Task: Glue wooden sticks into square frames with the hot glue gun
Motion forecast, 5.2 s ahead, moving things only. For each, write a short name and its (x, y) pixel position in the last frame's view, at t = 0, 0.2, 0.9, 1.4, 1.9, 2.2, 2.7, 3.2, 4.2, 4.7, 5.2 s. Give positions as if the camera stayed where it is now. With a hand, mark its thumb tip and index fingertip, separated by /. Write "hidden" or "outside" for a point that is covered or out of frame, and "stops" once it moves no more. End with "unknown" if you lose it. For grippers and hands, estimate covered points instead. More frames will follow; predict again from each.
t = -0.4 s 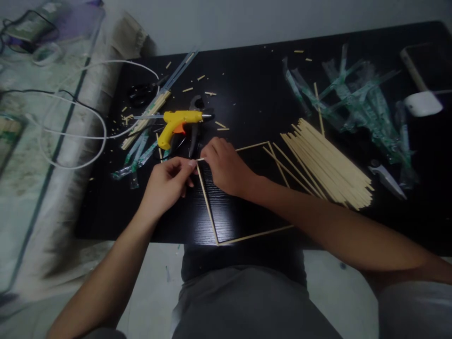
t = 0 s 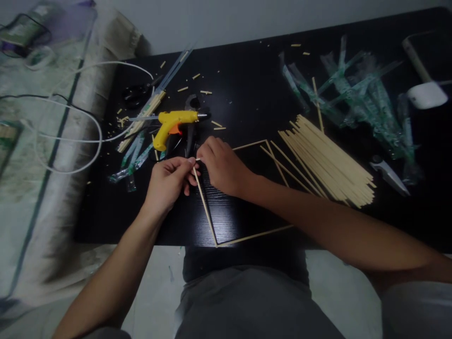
left hand: (197, 159)/(196, 171) (194, 157)/(197, 171) (198, 166)/(198, 174) (198, 167)/(197, 173) (197, 168)/(197, 173) (196, 168)/(196, 173) (196, 169)/(196, 172) (196, 170)/(195, 173) (196, 168)/(195, 171) (196, 161)/(195, 169) (191, 163)/(195, 168)

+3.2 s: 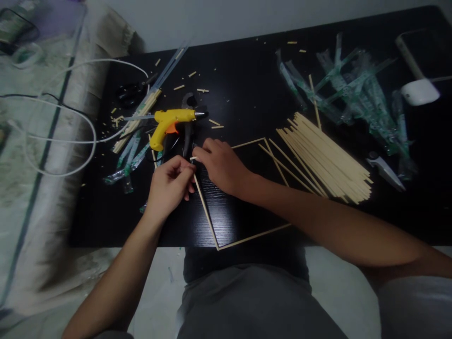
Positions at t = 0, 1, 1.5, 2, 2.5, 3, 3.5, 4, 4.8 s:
left hand: (195, 170)/(194, 173) (195, 167)/(193, 171) (194, 161)/(193, 169) (189, 163)/(193, 168) (189, 165)/(194, 167) (196, 161)/(196, 168) (191, 164)/(194, 167) (191, 164)/(189, 168) (179, 155)/(178, 161)
right hand: (203, 157)/(194, 158) (201, 157)/(196, 160) (199, 157)/(197, 161) (201, 157)/(197, 162) (202, 156)/(197, 161) (200, 157)/(196, 162) (200, 156)/(196, 161) (188, 177)/(196, 179) (185, 178)/(196, 185)

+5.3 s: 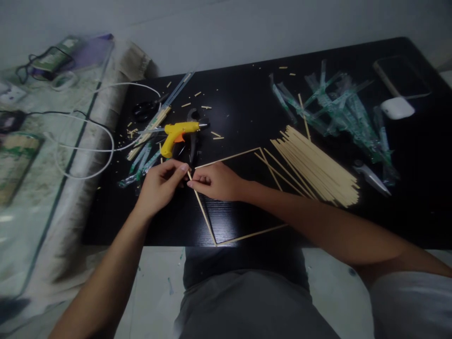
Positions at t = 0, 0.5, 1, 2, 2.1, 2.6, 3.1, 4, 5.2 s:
thin wooden stick: (201, 206) (202, 211) (200, 217) (197, 209) (197, 209) stops
left hand: (188, 166)/(188, 174) (193, 174)/(187, 176) (191, 181)/(179, 186) (188, 174)/(174, 182) (184, 164)/(168, 174) (167, 170)/(165, 170) (180, 174)/(178, 176) (182, 171)/(180, 174) (186, 173)/(180, 176)
right hand: (189, 184)/(199, 189) (190, 187)/(201, 190) (184, 194)/(193, 198) (180, 189)/(187, 194) (181, 191)/(189, 195) (180, 190)/(188, 193) (177, 193)/(189, 193) (182, 193)/(191, 196) (182, 192)/(190, 194)

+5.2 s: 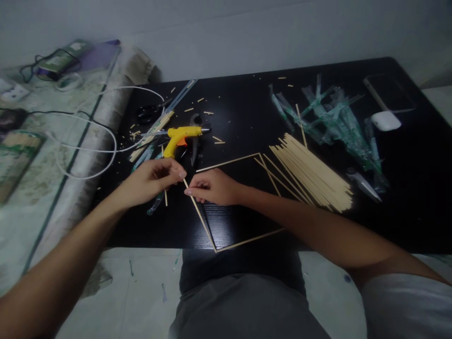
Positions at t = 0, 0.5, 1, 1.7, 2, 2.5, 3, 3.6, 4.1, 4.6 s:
thin wooden stick: (200, 214) (200, 214) (203, 211) stops
left hand: (189, 176)/(182, 178) (191, 175)/(183, 178) (185, 189)/(183, 187) (205, 214)/(210, 199) (205, 215)/(209, 200) (204, 215)/(206, 200) (207, 218)/(207, 199) stops
right hand: (184, 194)/(192, 196) (185, 193)/(193, 195) (185, 177)/(200, 183) (291, 210)/(284, 208) (275, 201)/(267, 199) (206, 189)/(198, 174) stops

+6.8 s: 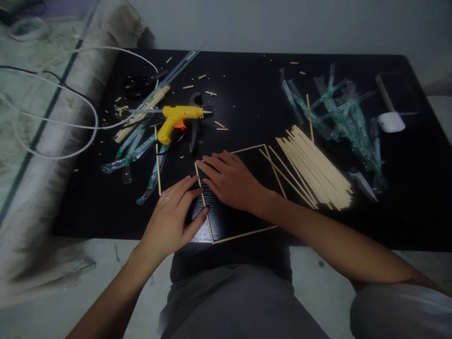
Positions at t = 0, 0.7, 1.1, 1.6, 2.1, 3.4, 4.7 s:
left hand: (205, 209)/(204, 192) (205, 209)/(204, 191) (205, 209)/(203, 191) (201, 202)/(202, 192) (196, 185)/(199, 174) (196, 183)/(200, 170) (207, 228)/(209, 225)
right hand: (206, 178)/(196, 164) (205, 178)/(195, 165) (207, 177)/(197, 161) (214, 173)/(200, 164) (214, 172)/(201, 165) (214, 172)/(200, 164) (214, 244)/(216, 244)

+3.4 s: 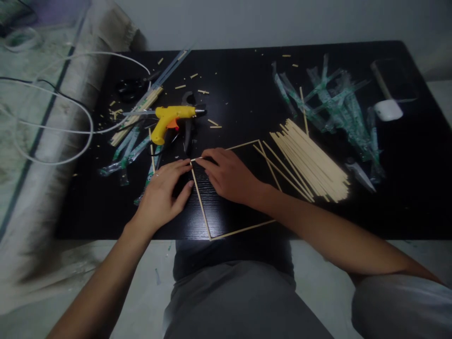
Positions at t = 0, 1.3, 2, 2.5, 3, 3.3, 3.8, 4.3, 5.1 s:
thin wooden stick: (201, 200) (195, 205) (175, 209) (150, 230) (150, 210) (192, 184) stops
left hand: (191, 182)/(194, 169) (203, 226)/(206, 223) (202, 235)/(202, 235) (194, 240)/(192, 241) (188, 210)/(196, 206) (208, 223)/(214, 213) (209, 237)/(214, 238) (207, 237)/(211, 239) (205, 235)/(210, 238)
right hand: (209, 171)/(195, 163) (211, 241)/(214, 241) (213, 237)/(208, 238) (213, 237)/(205, 238) (209, 239)/(211, 238) (218, 234)/(217, 234) (221, 233)/(222, 234) stops

